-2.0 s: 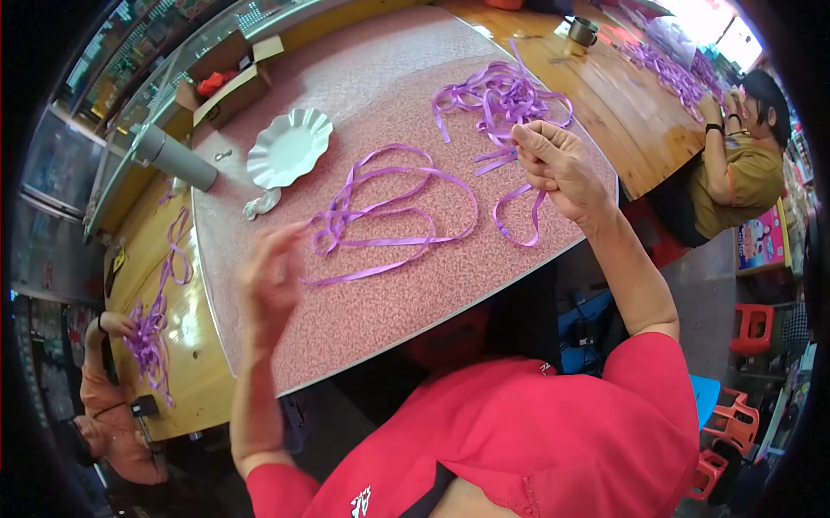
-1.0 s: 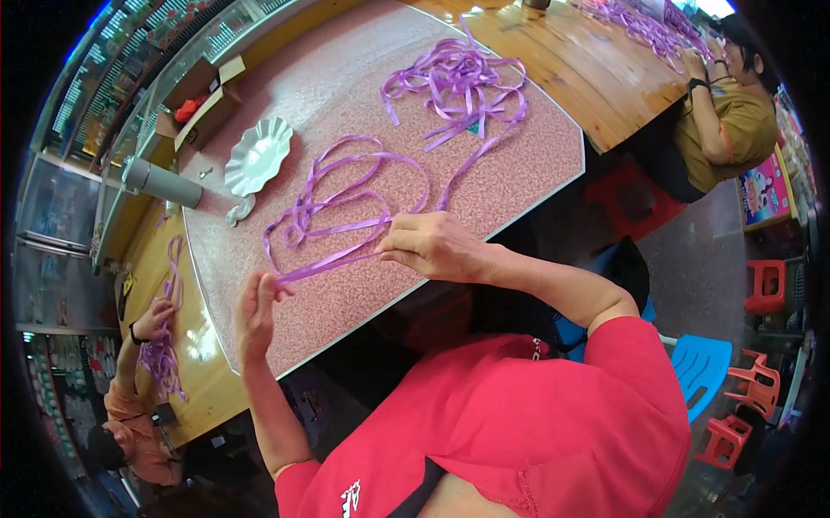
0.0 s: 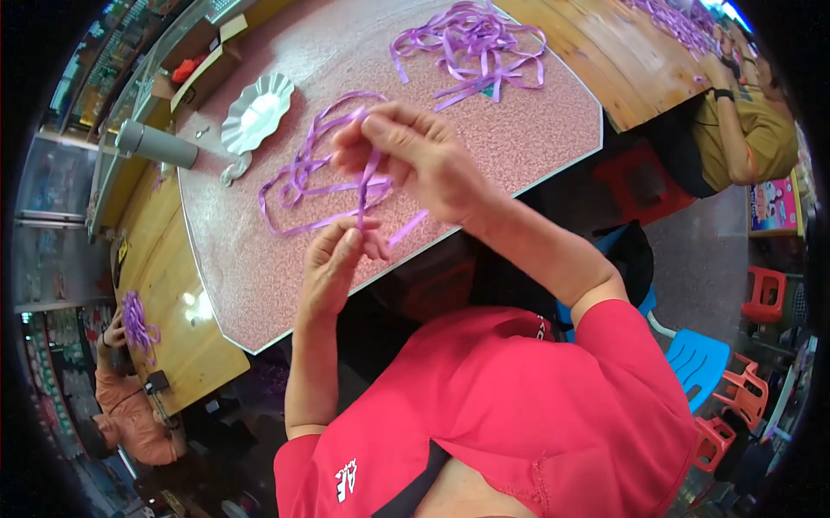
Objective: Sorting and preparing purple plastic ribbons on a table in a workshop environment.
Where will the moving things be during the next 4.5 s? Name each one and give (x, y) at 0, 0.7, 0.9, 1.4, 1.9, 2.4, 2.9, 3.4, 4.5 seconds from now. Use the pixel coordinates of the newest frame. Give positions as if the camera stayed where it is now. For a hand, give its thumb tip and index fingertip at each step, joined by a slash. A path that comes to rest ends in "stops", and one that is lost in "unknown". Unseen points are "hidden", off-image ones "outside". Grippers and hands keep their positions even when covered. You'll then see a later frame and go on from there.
purple ribbon with end clasps: (367, 181) (407, 167) (396, 176) (385, 191) (371, 186) (346, 193) (335, 198) (333, 202) (319, 208)
left hand: (349, 231)/(375, 219) (261, 250)/(259, 244) (288, 225)/(274, 209) (382, 201)/(380, 164) (264, 245)/(274, 247) (196, 276)/(207, 286) (370, 228)/(385, 210) (423, 150)/(459, 133) (394, 155)/(423, 138)
right hand: (376, 121)/(350, 127) (495, 124)/(496, 128) (430, 151)/(433, 143) (394, 194)/(394, 191) (486, 148)/(486, 146) (526, 132)/(526, 131) (486, 136)/(474, 133) (459, 181)/(447, 157) (430, 191)/(416, 183)

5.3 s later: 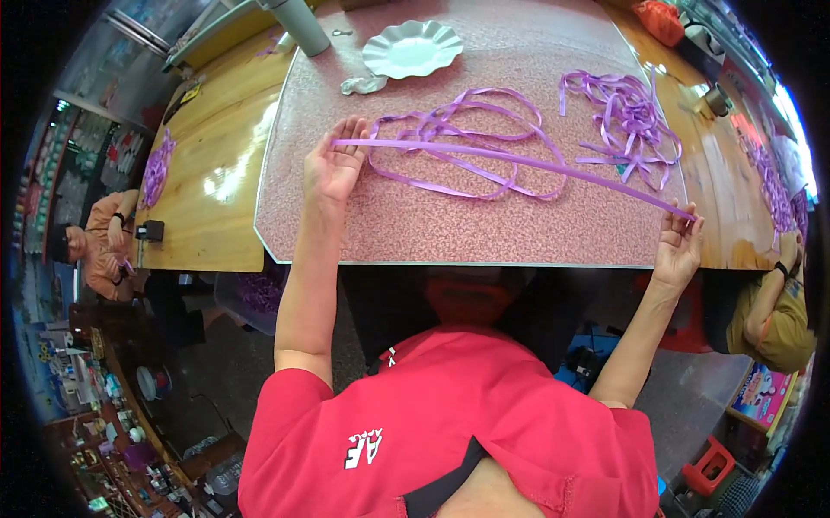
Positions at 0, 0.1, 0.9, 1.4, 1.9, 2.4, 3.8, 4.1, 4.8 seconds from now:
purple ribbon with end clasps: (512, 158) (515, 159) (517, 173) (525, 183) (521, 176) (528, 181) (524, 183) stops
left hand: (328, 132)/(346, 119) (329, 130)/(348, 116) (517, 190)/(504, 198) (512, 173)/(518, 167) (513, 178)/(515, 171) (517, 187)/(519, 179) (517, 189)/(514, 184) stops
right hand: (701, 223)/(696, 215) (697, 220)/(692, 213) (520, 183)/(515, 171) (536, 180)/(531, 160) (532, 185)/(524, 162) (546, 180)/(532, 170) (535, 188)/(532, 175) stops

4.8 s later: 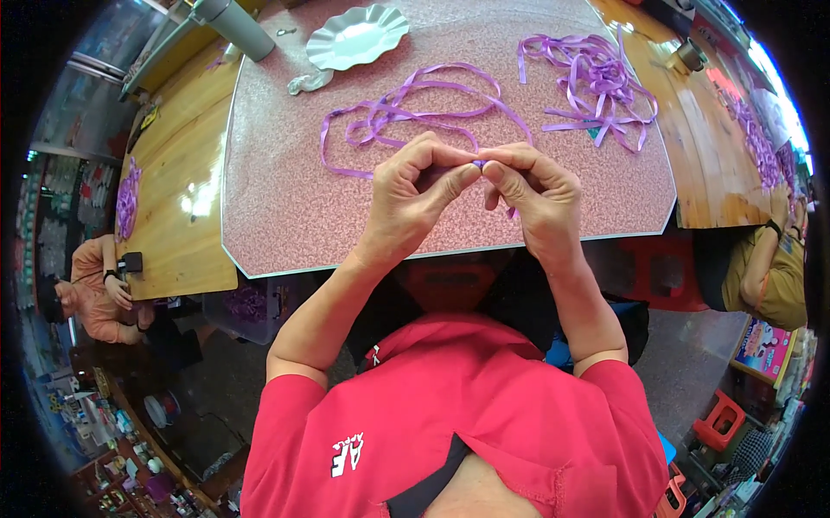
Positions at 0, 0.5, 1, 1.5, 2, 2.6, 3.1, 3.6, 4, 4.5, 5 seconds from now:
purple ribbon with end clasps: (480, 164) (487, 183) (495, 180) (490, 178) (485, 181) (484, 187) (485, 194) (479, 173) (491, 167) (475, 165) (469, 156)
left hand: (475, 174)/(471, 165) (481, 192)/(479, 187) (481, 181)/(489, 179) (483, 175)/(474, 195) (482, 189)/(473, 188) (475, 192)/(473, 194) (481, 195)/(475, 197) (478, 177)/(468, 183) (466, 113)/(462, 128) (417, 95)/(431, 113) (428, 105)/(435, 120)
right hand: (493, 169)/(488, 154) (499, 192)/(500, 178) (498, 185)/(506, 171) (496, 186)/(504, 170) (496, 195)/(490, 177) (493, 195)/(488, 179) (493, 205)/(496, 188) (492, 187)/(494, 175) (476, 120)/(474, 108) (439, 105)/(431, 102) (445, 110)/(438, 102)

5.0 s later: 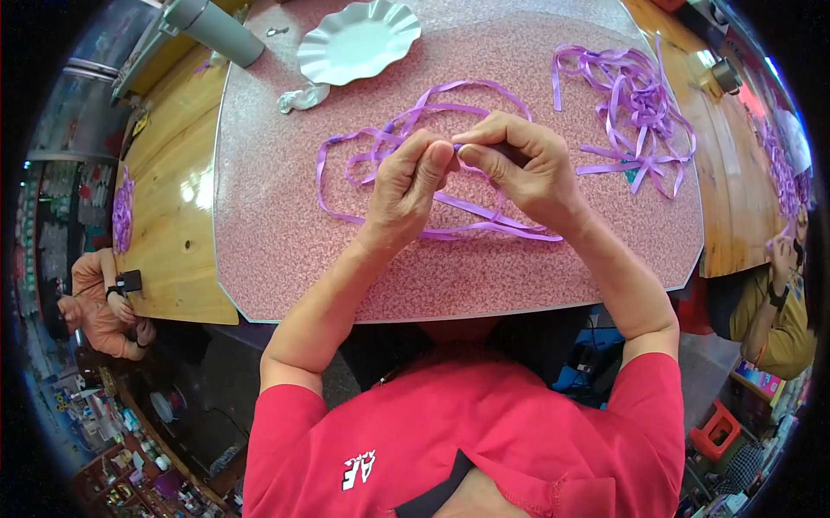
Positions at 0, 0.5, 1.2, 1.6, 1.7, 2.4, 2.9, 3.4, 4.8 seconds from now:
purple ribbon with end clasps: (493, 216) (491, 214) (455, 231) (411, 214) (410, 215) (436, 208) hidden hidden hidden
bunch of looped purple ribbons: (409, 145) (409, 145) (409, 145) (409, 145) (409, 145) (456, 157) (454, 205) stops
purple ribbon with end clasps: hidden hidden hidden hidden hidden (556, 76) (535, 62) (517, 75) (533, 86)
left hand: (445, 149)/(453, 162) (448, 153)/(461, 162) (363, 176)/(376, 171) (286, 199)/(299, 197) (295, 192)/(305, 188) (450, 177)/(430, 114) (388, 198)/(374, 191) (492, 89)/(489, 79) (442, 78)/(444, 37)
right hand: (467, 157)/(458, 145) (468, 160)/(457, 150) (512, 91)/(508, 81) (474, 148)/(480, 133) (471, 148)/(476, 137) (570, 63)/(572, 59) (554, 66)/(547, 49) (517, 96)/(508, 76) (507, 85)/(502, 83)

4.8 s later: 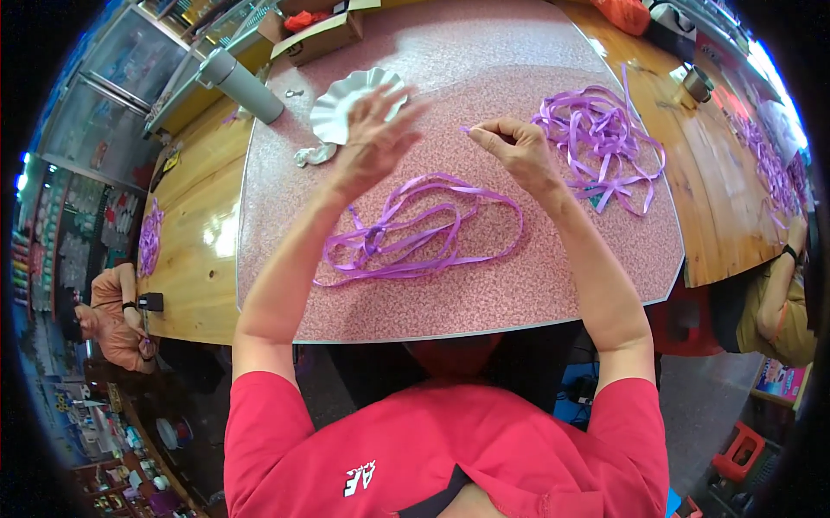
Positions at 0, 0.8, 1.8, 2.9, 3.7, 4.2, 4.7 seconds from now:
purple ribbon with end clasps: (499, 135) (466, 158) (475, 190) (467, 186) (463, 184) (465, 185) (478, 191)
left hand: (424, 136)/(424, 101) (444, 161)/(441, 155) (447, 149)/(445, 141) (439, 147)/(448, 151) (448, 149)/(446, 148) (447, 149)/(448, 148) (464, 148)/(466, 149)
right hand: (477, 136)/(475, 136) (457, 164)/(455, 154) (465, 139)/(462, 145) (461, 154)/(461, 148) (463, 157)/(463, 149) (464, 149)/(465, 147) (474, 147)/(470, 149)

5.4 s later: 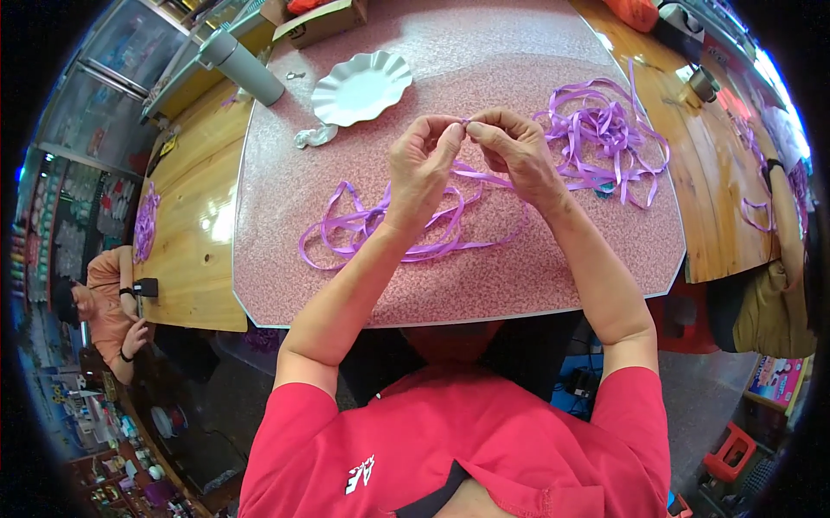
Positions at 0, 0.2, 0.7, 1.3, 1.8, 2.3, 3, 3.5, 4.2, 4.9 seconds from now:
left hand: (458, 125)/(461, 127) (460, 123)/(460, 118) (459, 132)/(450, 125) (463, 133)/(456, 127) (465, 136)/(453, 131) (463, 125)/(461, 125) (462, 129)/(459, 129) (465, 130)/(459, 125) (468, 139)/(462, 136) (467, 137)/(462, 131)
right hand: (474, 128)/(468, 129) (477, 126)/(470, 127) (480, 122)/(473, 125) (476, 124)/(471, 128) (478, 123)/(473, 127) (474, 124)/(468, 123) (474, 125)/(471, 122) (477, 120)/(473, 122) (484, 120)/(491, 134) (480, 123)/(483, 133)

